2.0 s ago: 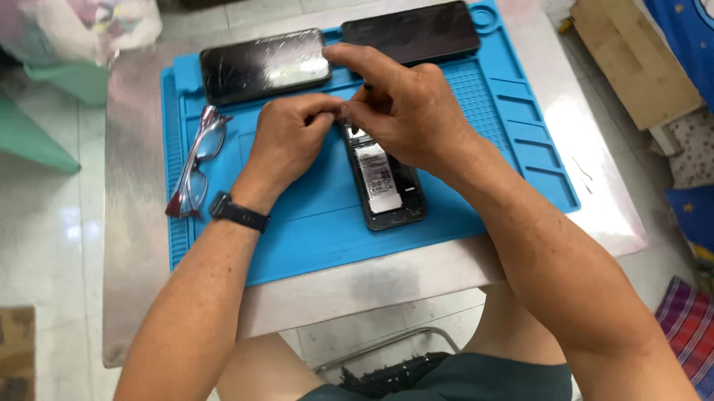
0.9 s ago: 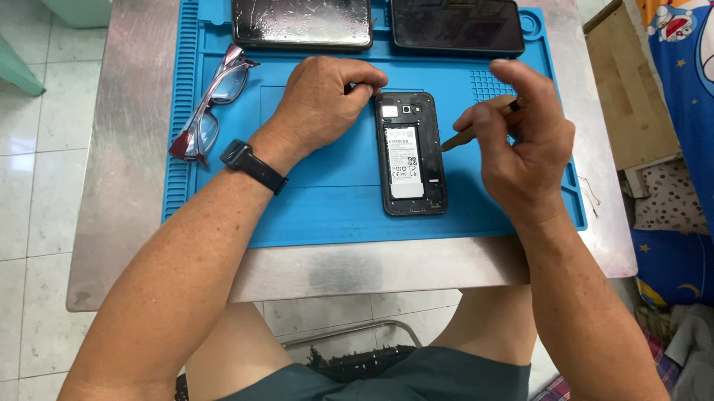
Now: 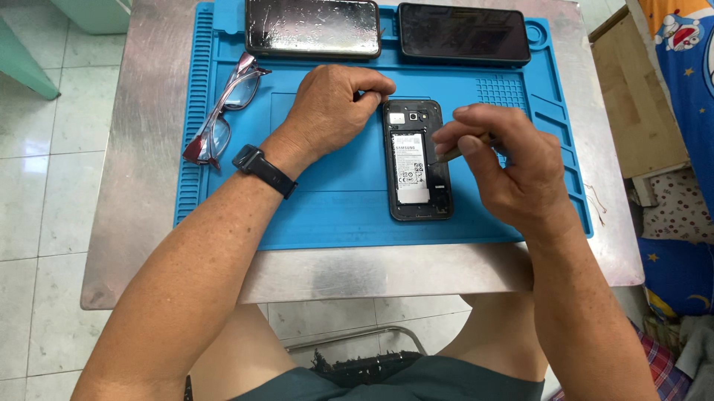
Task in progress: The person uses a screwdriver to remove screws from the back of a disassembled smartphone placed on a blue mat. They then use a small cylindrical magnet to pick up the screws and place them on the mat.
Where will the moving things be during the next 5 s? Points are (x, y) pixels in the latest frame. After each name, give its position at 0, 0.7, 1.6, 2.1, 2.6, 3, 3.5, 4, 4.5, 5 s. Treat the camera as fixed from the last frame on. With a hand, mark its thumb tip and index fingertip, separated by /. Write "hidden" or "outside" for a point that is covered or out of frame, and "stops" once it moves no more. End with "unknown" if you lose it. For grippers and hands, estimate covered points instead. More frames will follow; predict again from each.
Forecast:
gold precision screwdriver: (469, 146) (469, 143) (468, 144) (467, 137) (462, 111) (455, 130) (462, 125) stops
right hand: (465, 139)/(460, 116) (473, 130)/(473, 107) (473, 132)/(473, 107) (467, 128)/(468, 86) (430, 123)/(448, 98) (449, 122)/(438, 90) (454, 129)/(436, 92) (464, 138)/(431, 89) (447, 122)/(441, 84) (446, 124)/(447, 84)

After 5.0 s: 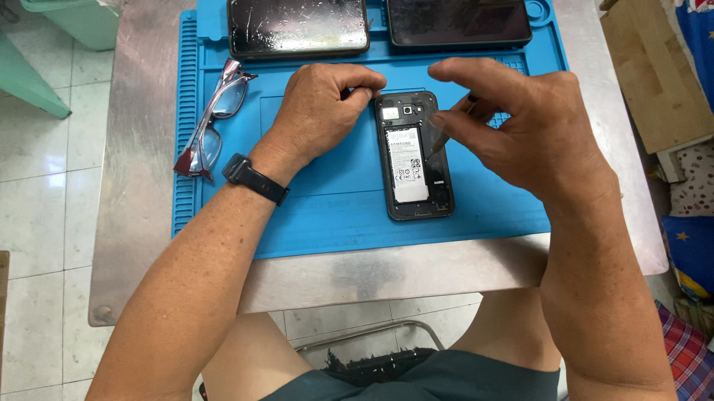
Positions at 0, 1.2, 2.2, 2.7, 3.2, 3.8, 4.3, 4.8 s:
gold precision screwdriver: (454, 120) (448, 125) (450, 111) (524, 77) (555, 121) (538, 117) (500, 138) (483, 122)
right hand: (439, 116)/(435, 73) (438, 121)/(442, 101) (440, 114)/(437, 80) (548, 40)/(554, 51) (566, 105)/(564, 83) (547, 106)/(559, 78) (499, 117)/(506, 77) (457, 109)/(429, 99)

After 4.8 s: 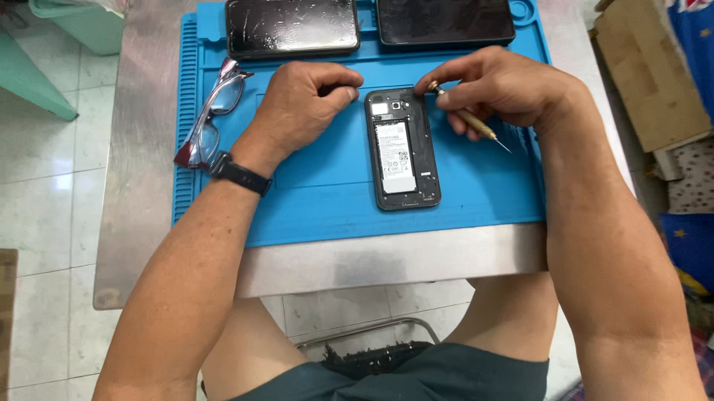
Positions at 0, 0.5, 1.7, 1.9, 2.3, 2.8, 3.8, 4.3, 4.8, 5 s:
gold precision screwdriver: (467, 116) (468, 106) (461, 100) (458, 99) (460, 96) (458, 87) (447, 91) (426, 92) (436, 85) (428, 89)
left hand: (350, 90)/(362, 82) (355, 91)/(365, 84) (342, 89)/(364, 38) (343, 88)/(368, 61) (349, 84)/(368, 60) (340, 73)/(358, 60) unknown
right hand: (442, 103)/(416, 95) (450, 80)/(430, 65) (447, 74)/(434, 45) (445, 76)/(433, 43) (453, 66)/(436, 44) (448, 62)/(448, 30) (447, 66)/(454, 74) (428, 79)/(426, 82) (421, 64)/(421, 69) (389, 90)/(416, 98)

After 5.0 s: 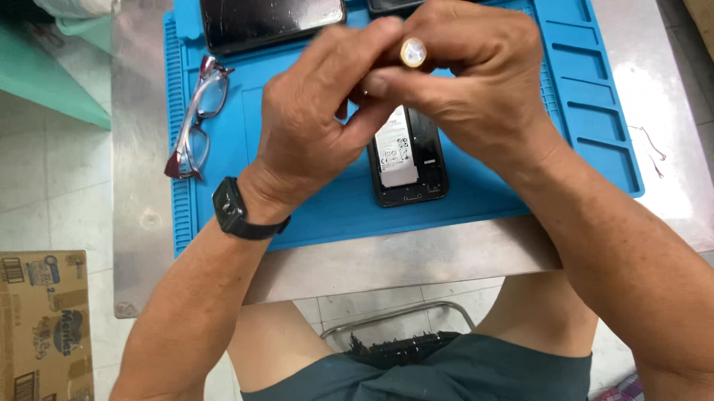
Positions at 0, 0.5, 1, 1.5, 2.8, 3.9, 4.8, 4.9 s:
gold precision screwdriver: (408, 65) (357, 129) (376, 154) (375, 155) (375, 162) (380, 188) (385, 182) (384, 183)
left hand: (399, 75)/(391, 23) (368, 128)/(371, 114) (386, 163)/(392, 151) (387, 164)/(393, 152) (399, 178)/(376, 170) (380, 183)/(391, 162) (400, 173)/(392, 170) (394, 179)/(390, 165)
right hand: (363, 73)/(396, 77) (415, 41)/(429, 41) (414, 59)/(411, 58) (414, 60)/(410, 59) (410, 64)/(411, 58) (403, 56)/(403, 55) stops

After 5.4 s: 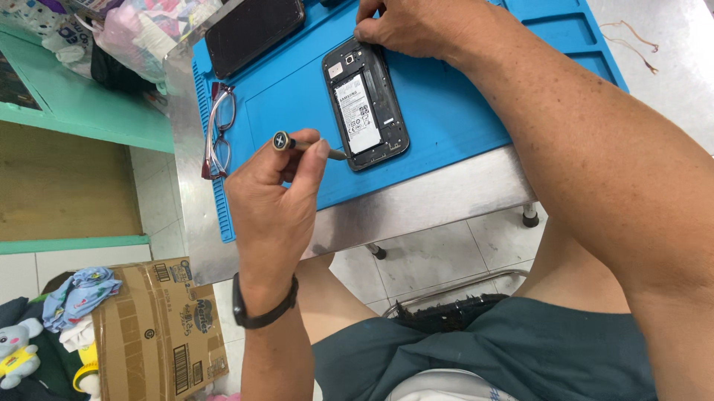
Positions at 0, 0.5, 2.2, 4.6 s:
gold precision screwdriver: (314, 149) (312, 139) (290, 137) (303, 143)
left hand: (319, 145)/(323, 138) (322, 140)/(248, 97) (300, 140)/(279, 118) (319, 147)/(276, 106)

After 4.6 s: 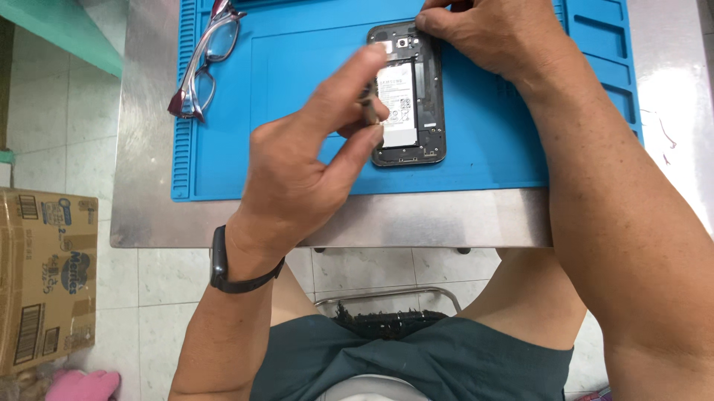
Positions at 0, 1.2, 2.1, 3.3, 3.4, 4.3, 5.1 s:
gold precision screwdriver: (371, 115) (388, 113) (393, 107) (401, 102) (405, 109) (405, 104) (402, 111)
left hand: (378, 125)/(370, 59) (387, 124)/(382, 53) (401, 115)/(392, 57) (417, 112)/(418, 60) (418, 116)/(425, 91) (412, 114)/(416, 78) (408, 115)/(410, 95)

